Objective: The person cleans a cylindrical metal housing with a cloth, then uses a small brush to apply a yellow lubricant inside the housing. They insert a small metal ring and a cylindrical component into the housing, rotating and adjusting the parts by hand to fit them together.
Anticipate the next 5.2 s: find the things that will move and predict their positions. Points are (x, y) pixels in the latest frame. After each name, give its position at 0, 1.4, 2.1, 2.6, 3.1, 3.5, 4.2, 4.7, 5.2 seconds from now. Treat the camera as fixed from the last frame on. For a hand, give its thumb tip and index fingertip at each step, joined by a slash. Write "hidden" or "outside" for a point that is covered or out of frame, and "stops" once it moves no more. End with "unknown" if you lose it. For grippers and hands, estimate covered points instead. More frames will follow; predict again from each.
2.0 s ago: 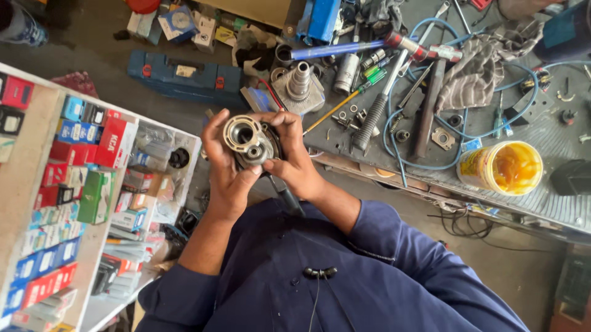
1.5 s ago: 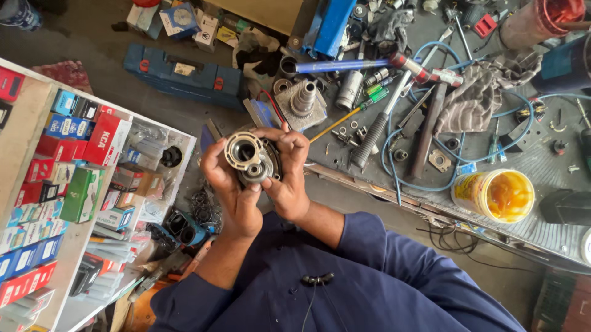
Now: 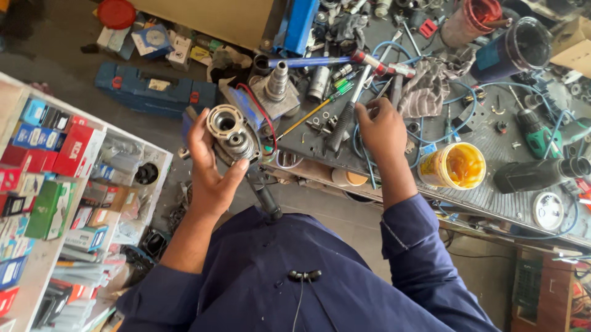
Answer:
red-headed mallet with black grip: (353, 102) (334, 158) (323, 164) (393, 103) (375, 112) stops
round steel wobble bearing with pin: (238, 144) (243, 138) (243, 139) (238, 144) (238, 151) (231, 162) (233, 173) (233, 167) (233, 166)
left hand: (244, 160)/(207, 113) (242, 152)/(219, 112) (241, 150)/(213, 111) (231, 153)/(233, 146) (226, 161)/(224, 156) (224, 174)/(219, 168) (227, 194)/(218, 183) (227, 186)/(221, 176) (228, 178)/(221, 169)
right hand: (349, 108)/(369, 102) (344, 188)/(345, 174) (336, 182)/(337, 161) (387, 135)/(400, 107) (311, 151)/(317, 132) (247, 187)/(251, 159) (240, 180)/(248, 150) stops

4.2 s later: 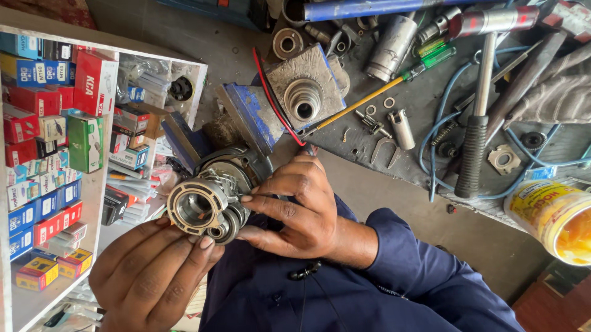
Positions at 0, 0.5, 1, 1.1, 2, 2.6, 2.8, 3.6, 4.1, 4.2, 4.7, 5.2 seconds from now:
round steel wobble bearing with pin: (227, 221) (227, 218) (226, 217) (224, 223) (155, 194) (150, 200) (148, 206) (162, 243) (165, 246) (167, 245) (189, 240) (192, 244)
left hand: (221, 240)/(204, 240) (218, 239)/(207, 236) (219, 233)/(206, 231) (221, 240)/(206, 239) (139, 207)/(139, 194) (134, 208)/(128, 189) (132, 212)/(124, 192) (148, 243)/(141, 226) (152, 247)/(148, 228) (152, 246)/(151, 227) (181, 222)/(192, 218) (179, 231)/(193, 218)
right hand: (237, 233)/(248, 198) (236, 233)/(248, 199) (236, 233)/(249, 199) (239, 232)/(250, 200) (238, 230)/(246, 218) (238, 231)/(243, 216) (252, 236)/(253, 219) (181, 252)/(164, 263) (177, 259)/(150, 274) (176, 259)/(153, 272) (180, 251)/(185, 254) (184, 252)/(190, 258)

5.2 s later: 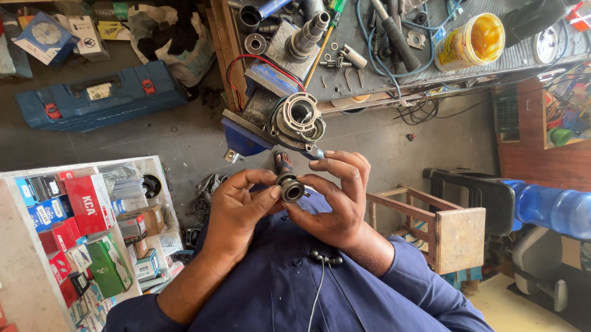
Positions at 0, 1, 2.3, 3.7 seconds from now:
round steel wobble bearing with pin: (290, 188) (294, 188) (334, 163) (329, 169)
left hand: (273, 191)/(274, 182) (278, 190)/(280, 175) (340, 181)/(317, 171) (333, 181)/(320, 165)
right hand: (288, 198)/(302, 178) (291, 198)/(305, 177) (334, 177)/(335, 146) (330, 180)/(336, 155)

